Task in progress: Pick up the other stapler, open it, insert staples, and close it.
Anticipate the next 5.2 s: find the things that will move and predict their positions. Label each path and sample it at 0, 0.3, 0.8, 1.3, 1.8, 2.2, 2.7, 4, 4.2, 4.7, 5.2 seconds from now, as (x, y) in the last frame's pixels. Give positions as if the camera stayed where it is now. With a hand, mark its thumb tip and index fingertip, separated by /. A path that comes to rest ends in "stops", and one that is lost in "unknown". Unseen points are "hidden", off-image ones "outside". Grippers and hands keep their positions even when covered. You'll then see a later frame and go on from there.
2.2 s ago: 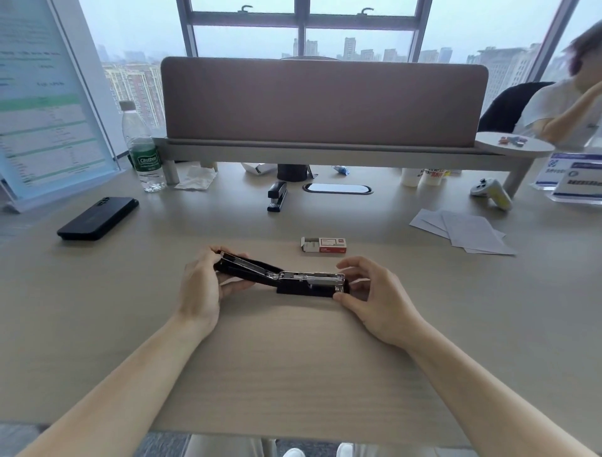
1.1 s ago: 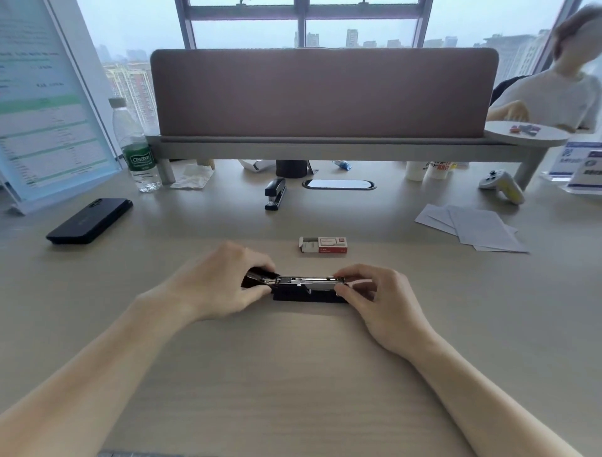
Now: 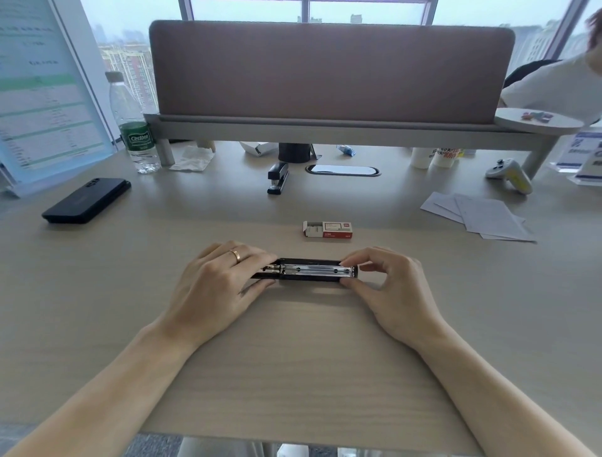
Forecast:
black stapler: (303, 270) (301, 278) (302, 277) (303, 276) (302, 276) (302, 277) (309, 281) (314, 279) (302, 276) (309, 267) (321, 272)
strip of staples: hidden hidden hidden hidden (316, 200) (327, 223) (331, 255) (331, 266) hidden hidden hidden
left hand: (268, 276)/(270, 257) (274, 277)/(280, 264) (300, 214)/(310, 220) (305, 224)/(307, 228) (311, 192)/(312, 198) (323, 220)/(322, 219) (334, 259)/(332, 255) (328, 275)/(327, 263) (274, 283)/(275, 265) (311, 259)/(302, 236) (346, 236)/(314, 259)

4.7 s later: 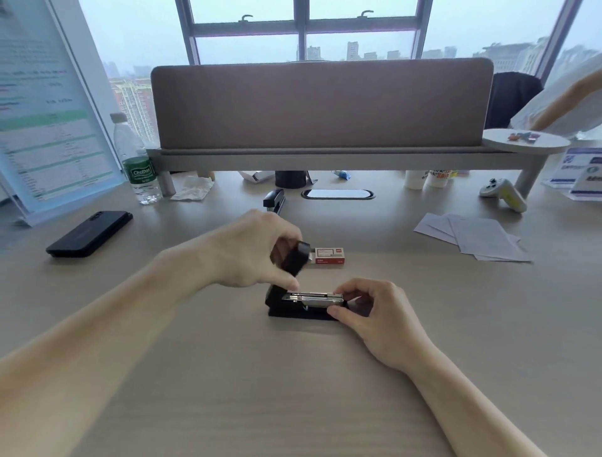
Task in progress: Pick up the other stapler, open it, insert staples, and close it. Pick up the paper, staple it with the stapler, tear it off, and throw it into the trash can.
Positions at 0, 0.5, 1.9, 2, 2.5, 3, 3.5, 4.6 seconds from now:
black stapler: (301, 296) (313, 300) (308, 301) (307, 301) (312, 304) stops
white sheet of paper: (483, 236) (483, 236) (483, 236) (483, 236) (483, 236) (474, 227) (473, 225) (359, 247)
left hand: (299, 290)/(290, 267) (336, 265)/(304, 288) (277, 271)/(284, 280) (283, 276)/(290, 284) (282, 267)/(289, 287) (301, 268)/(293, 283) (300, 269)/(292, 283) (319, 231)/(323, 254)
right hand: (330, 309)/(334, 305) (331, 307)/(336, 306) (327, 315)/(331, 297) (324, 316)/(331, 296) (448, 221)/(452, 242) (463, 243)/(507, 250) (473, 247)/(496, 244) (411, 260)/(417, 258)

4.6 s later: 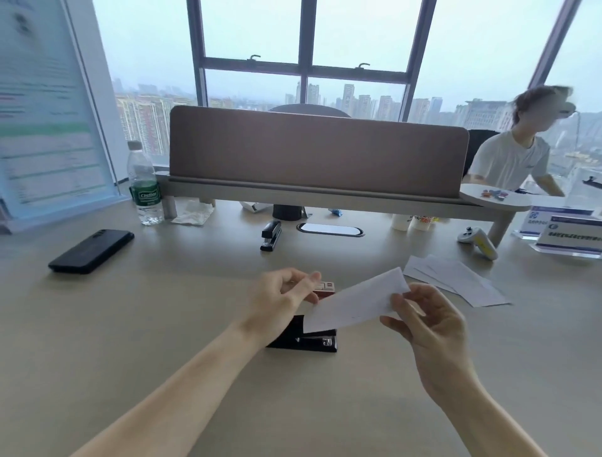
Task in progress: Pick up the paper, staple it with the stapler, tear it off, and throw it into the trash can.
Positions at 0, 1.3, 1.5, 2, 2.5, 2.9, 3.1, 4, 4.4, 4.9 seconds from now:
white sheet of paper: (357, 302) (406, 352) (406, 357) (404, 366) (415, 374) (418, 378) (419, 378) (421, 384) (418, 384) (427, 363)
left hand: (317, 270)/(318, 290) (317, 309)/(311, 329) (322, 308)/(314, 334) (334, 265)/(330, 268) (351, 284)/(342, 283) (352, 286)/(342, 286) (353, 286)/(342, 289) (349, 292)/(344, 282) (350, 293)/(346, 279) (356, 291)/(349, 282)
right hand: (394, 301)/(399, 300) (418, 330)/(411, 335) (410, 331)/(401, 336) (405, 335)/(398, 339) (408, 340)/(396, 342) stops

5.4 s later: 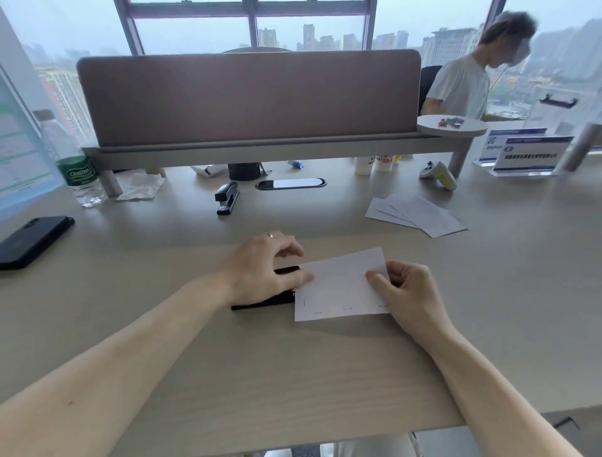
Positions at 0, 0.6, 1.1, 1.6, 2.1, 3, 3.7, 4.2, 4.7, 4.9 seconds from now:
white sheet of paper: (341, 285) (343, 245) (320, 206) hidden hidden (450, 37) (406, 232) (496, 297) outside outside
left hand: (311, 275)/(302, 262) (304, 224)/(305, 231) (324, 136)/(319, 136) unknown
right hand: (373, 275)/(363, 276) (379, 251)/(377, 251) (359, 146)/(367, 161) unknown

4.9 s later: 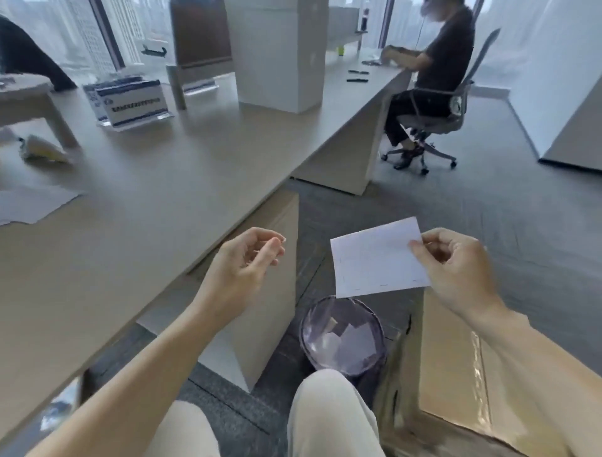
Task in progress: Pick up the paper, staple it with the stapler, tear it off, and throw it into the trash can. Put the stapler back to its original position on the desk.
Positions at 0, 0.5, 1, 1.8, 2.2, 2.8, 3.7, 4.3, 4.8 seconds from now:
white sheet of paper: (379, 258) (361, 302) (347, 331) (355, 340) (355, 340) (355, 340) hidden hidden hidden
left hand: (275, 241)/(284, 245) (321, 268)/(327, 270) (322, 262)/(329, 264) (329, 263)/(333, 265) (325, 233)/(332, 235) (2, 66)/(31, 62) unknown
right hand: (411, 241)/(409, 251) (371, 285)/(373, 290) (363, 318)/(363, 320) (353, 309)/(362, 305) (374, 262)/(375, 273) (278, 105)/(267, 130) outside outside outside

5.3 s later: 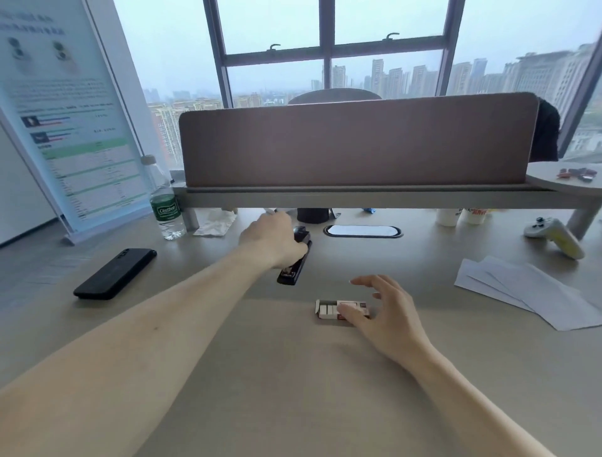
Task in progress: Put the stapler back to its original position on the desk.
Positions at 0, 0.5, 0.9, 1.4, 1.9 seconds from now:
black stapler: (295, 257) (308, 249) (313, 252) (314, 248) (315, 244)
left hand: (301, 242)/(288, 241) (313, 234)/(306, 227) (324, 235)/(310, 227) (323, 240)/(300, 224) (320, 237)/(303, 228)
right hand: (338, 309)/(348, 286) (337, 325)/(343, 304) (337, 320)/(343, 305) stops

